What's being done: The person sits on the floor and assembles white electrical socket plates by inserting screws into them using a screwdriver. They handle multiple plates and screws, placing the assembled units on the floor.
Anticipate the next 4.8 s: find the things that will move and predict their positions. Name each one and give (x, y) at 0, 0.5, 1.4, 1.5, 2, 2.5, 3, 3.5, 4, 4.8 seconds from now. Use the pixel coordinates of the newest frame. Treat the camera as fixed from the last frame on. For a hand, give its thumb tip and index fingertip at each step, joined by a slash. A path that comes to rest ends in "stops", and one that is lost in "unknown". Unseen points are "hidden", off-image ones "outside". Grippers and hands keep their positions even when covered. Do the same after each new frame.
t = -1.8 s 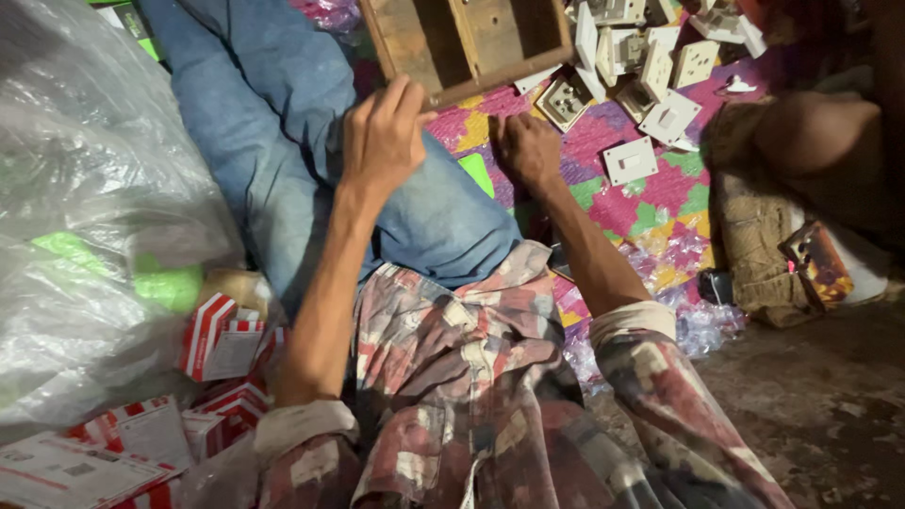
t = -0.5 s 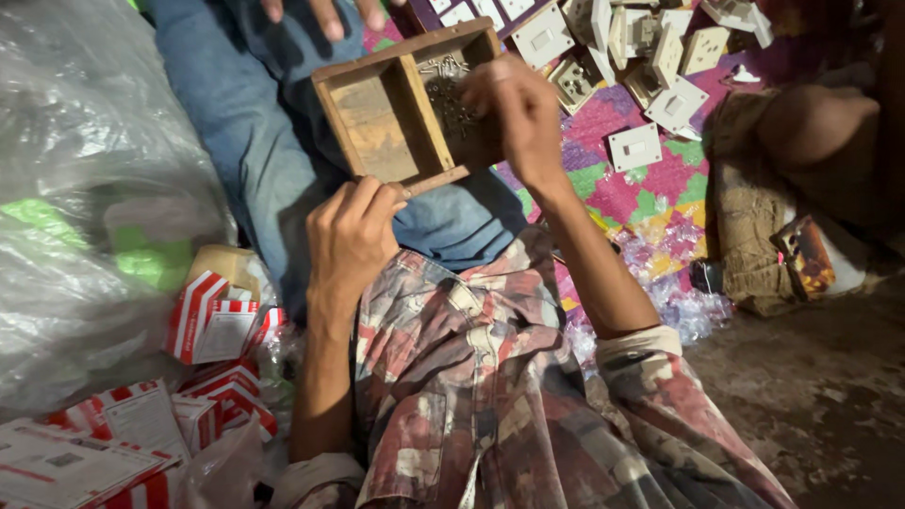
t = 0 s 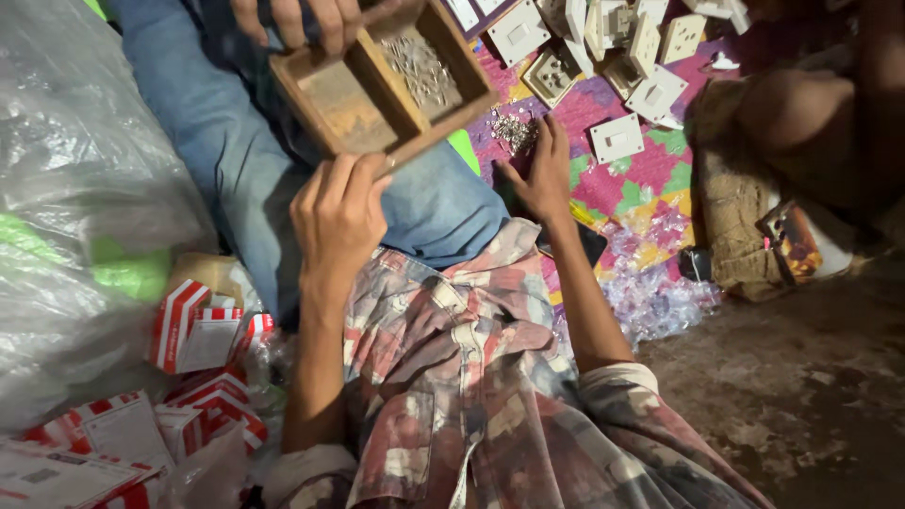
small yellow screwdriver: hidden (562, 193) (586, 156) (587, 149) hidden hidden hidden hidden hidden hidden
white switch plate: hidden hidden hidden hidden (566, 5) (452, 114) (374, 147) (369, 143) (426, 156) (581, 5)
left hand: (386, 178)/(379, 165) (424, 150)/(406, 90) (416, 147)/(411, 121) (415, 148)/(410, 123) (414, 148)/(408, 123) (418, 154)/(414, 109) (349, 140)/(374, 109) (303, 146)/(383, 114) (365, 176)/(413, 119) (369, 164)/(408, 133)
right hand: (502, 164)/(545, 121) (580, 176)/(589, 167) (583, 173)/(583, 164) (582, 156)/(585, 151) (551, 28)/outside (464, 146)/(458, 146) (440, 179)/(442, 156) (441, 183)/(442, 146) (461, 155)/(458, 165) outside

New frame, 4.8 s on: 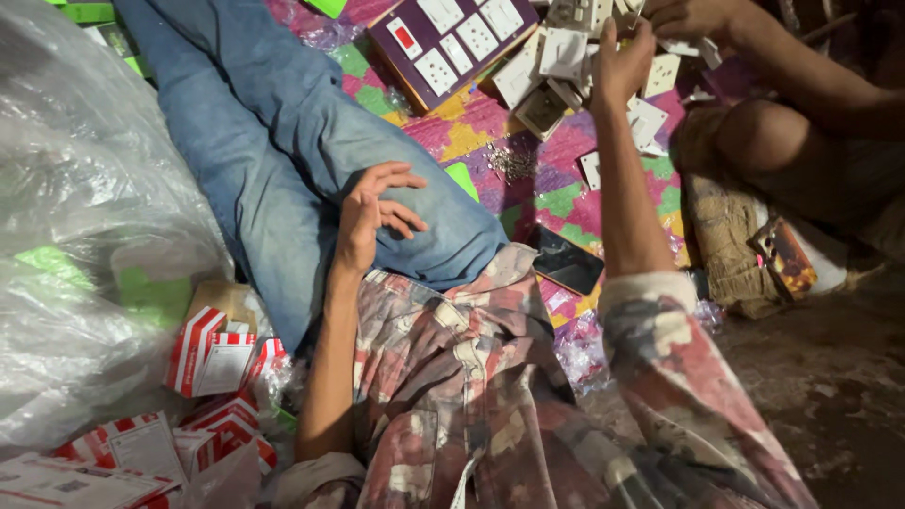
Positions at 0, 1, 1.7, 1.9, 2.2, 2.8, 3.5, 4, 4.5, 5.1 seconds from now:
small yellow screwdriver: hidden (434, 165) (420, 184) (410, 171) (431, 167) (422, 185) (408, 213) (378, 208) (381, 201) (385, 193)
cream socket plate: hidden (380, 185) (380, 186) (375, 180) (376, 176) (385, 179) (360, 172) (365, 176) (366, 167) (365, 168)
left hand: (366, 195)/(403, 167) (390, 187)/(384, 153) (389, 184)/(377, 169) (380, 178)/(376, 164) (386, 175)/(374, 159) (389, 178)/(377, 162) (377, 170)/(362, 154) (378, 174)/(367, 153) (382, 167)/(371, 153) (377, 172)/(357, 146)
right hand: (607, 24)/(618, 23) (426, 186)/(415, 168) (411, 188)/(413, 178) (412, 180)/(417, 172) (409, 165)/(417, 163) (414, 167)/(418, 153) (400, 220)/(405, 204) (358, 203)/(365, 191) (355, 193)/(367, 176) (359, 186)/(371, 173)

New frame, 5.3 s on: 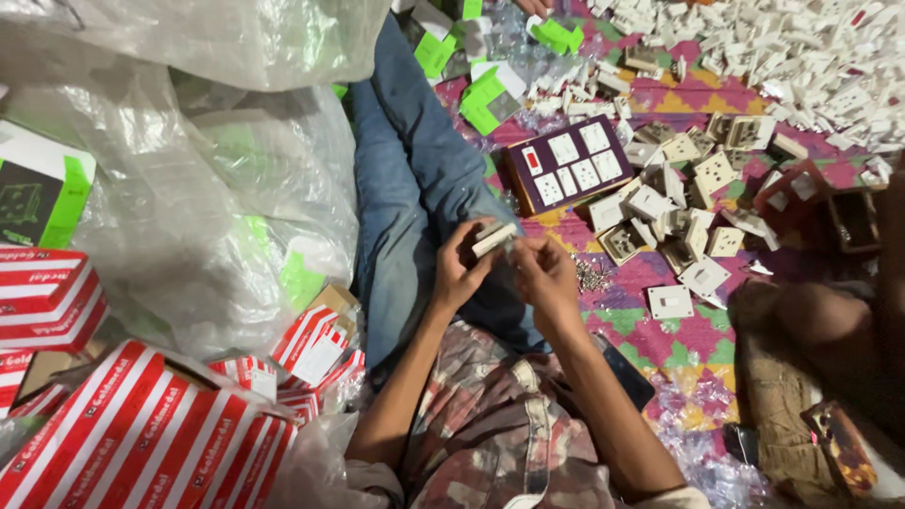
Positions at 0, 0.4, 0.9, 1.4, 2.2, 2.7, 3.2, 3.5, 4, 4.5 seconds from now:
small yellow screwdriver: (515, 254) (526, 264) (535, 261) (544, 259) (528, 265) (528, 284) (540, 271) (546, 265) (523, 265) (528, 267)
cream socket plate: (493, 239) (494, 244) (507, 251) (512, 250) (501, 251) (480, 237) (495, 260) (503, 255) (489, 258) (488, 260)
left hand: (500, 248)/(490, 222) (498, 246)/(495, 223) (508, 253)/(505, 244) (522, 253)/(508, 240) (515, 250)/(505, 230) (488, 229)/(486, 225) (503, 268)/(505, 241) (504, 258)/(499, 241) (496, 253)/(485, 243) (497, 252)/(487, 245)
right hand: (517, 244)/(516, 247) (517, 259)/(520, 257) (538, 261)/(540, 263) (538, 266)/(549, 254) (522, 274)/(529, 260) (514, 282)/(521, 264) (508, 267)/(517, 250) (527, 253)/(523, 257) (523, 267)/(516, 250) (517, 268)/(518, 237)

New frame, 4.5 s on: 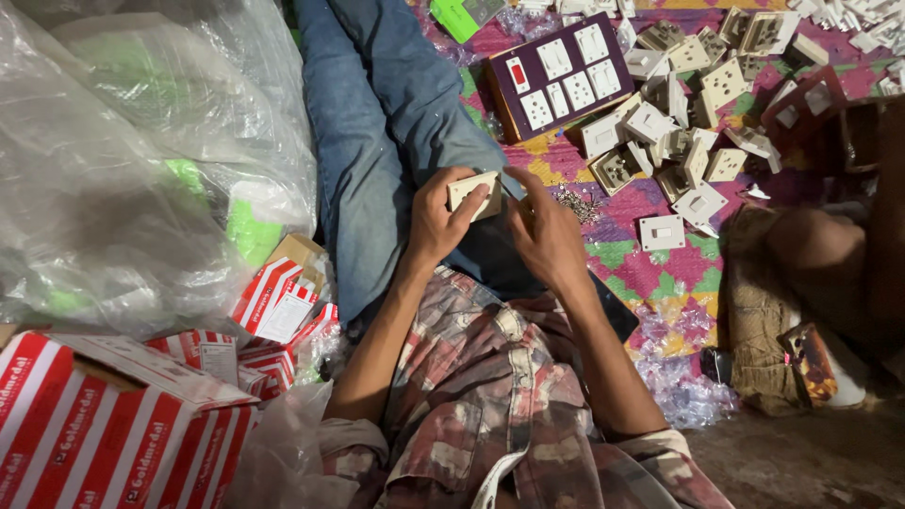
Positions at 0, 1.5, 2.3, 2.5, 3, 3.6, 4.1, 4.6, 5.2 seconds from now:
cream socket plate: (475, 195) (477, 197) (490, 190) (484, 186) (468, 206) (446, 174) (420, 170) (448, 168) (447, 182)
left hand: (485, 185)/(474, 177) (492, 195)/(478, 178) (502, 192)/(490, 179) (493, 181)/(478, 176) (480, 206)/(477, 195) (449, 166)/(453, 161) (402, 167)/(432, 148) (452, 176)/(450, 158) (455, 176)/(461, 158)
right hand: (507, 205)/(510, 167) (507, 200)/(505, 172) (524, 207)/(525, 189) (525, 219)/(526, 205) (500, 221)/(506, 183) (494, 203)/(483, 214) (505, 208)/(501, 184) (516, 207)/(519, 188) (502, 199)/(502, 182)

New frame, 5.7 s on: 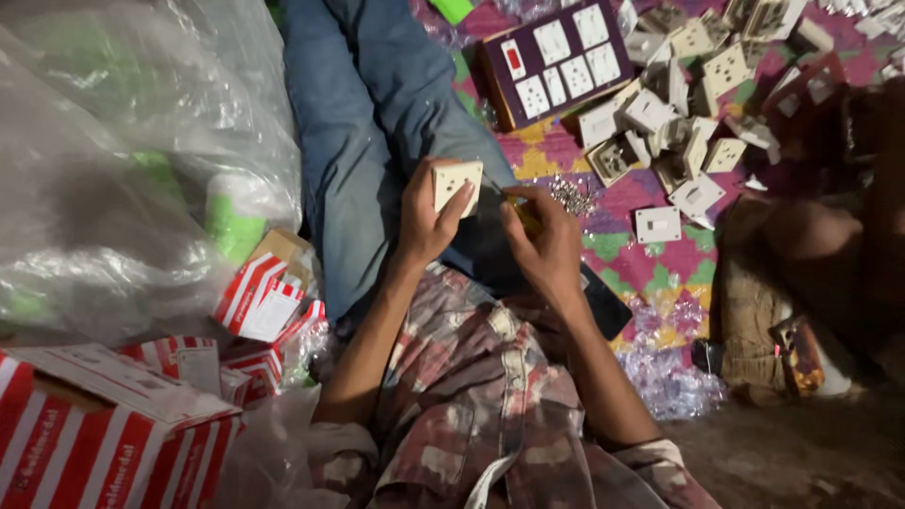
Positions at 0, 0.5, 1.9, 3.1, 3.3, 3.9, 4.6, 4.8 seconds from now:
small yellow screwdriver: (518, 208) (511, 199) (523, 219) (685, 152) hidden hidden hidden hidden
cream socket plate: (457, 188) (466, 184) (439, 176) (608, 153) (608, 153) (569, 151) (666, 170) (666, 170)
left hand: (468, 186)/(460, 172) (477, 188)/(462, 173) (441, 168)/(429, 162) (528, 178)/(536, 171) (533, 186)/(536, 181) (537, 193)/(540, 184) stops
right hand: (506, 206)/(512, 194) (500, 205)/(511, 193) (525, 236)/(529, 222) (666, 153)/(667, 140) (632, 174)/(638, 170) (569, 152)/(561, 171) (669, 165)/(688, 169) (660, 168)/(690, 168)

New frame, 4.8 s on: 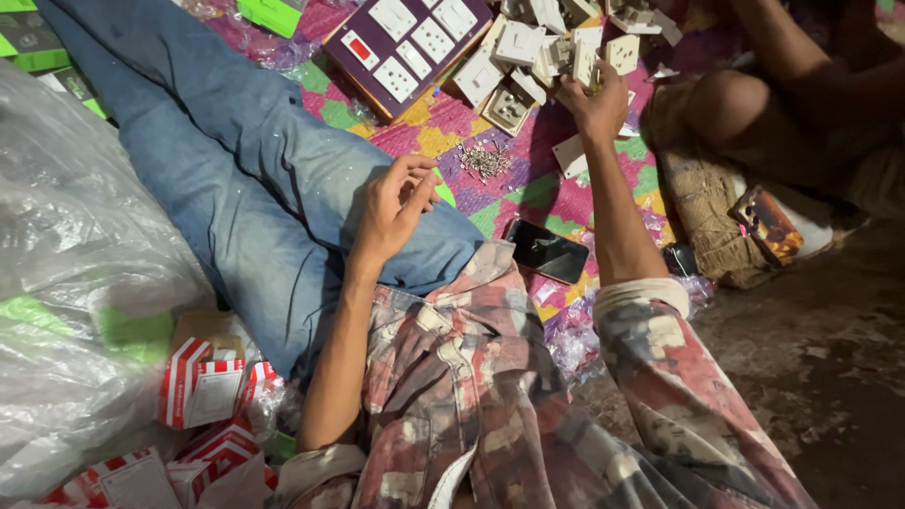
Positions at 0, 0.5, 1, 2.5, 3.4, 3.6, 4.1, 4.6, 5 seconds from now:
small yellow screwdriver: hidden (570, 115) (441, 161) (399, 194) (391, 211) (398, 239) (362, 201) (361, 185) hidden
cream socket plate: (584, 64) (533, 97) (368, 185) (343, 206) (336, 210) (284, 199) (311, 202) (312, 199) (325, 195)
left hand: (434, 177)/(433, 166) (415, 172)/(429, 159) (371, 181)/(369, 163) (363, 186)/(338, 187) (354, 189)/(327, 193) (272, 176)/(277, 186) (306, 182)/(304, 189) (316, 181)/(305, 190) (324, 178)/(317, 188)
right hand: (568, 81)/(599, 68) (534, 122)/(548, 89) (430, 184)/(420, 142) (405, 197)/(385, 182) (387, 217)/(387, 191) (400, 243)/(398, 216) (349, 199)/(357, 186) (359, 182)/(370, 178) (374, 192)/(376, 173)

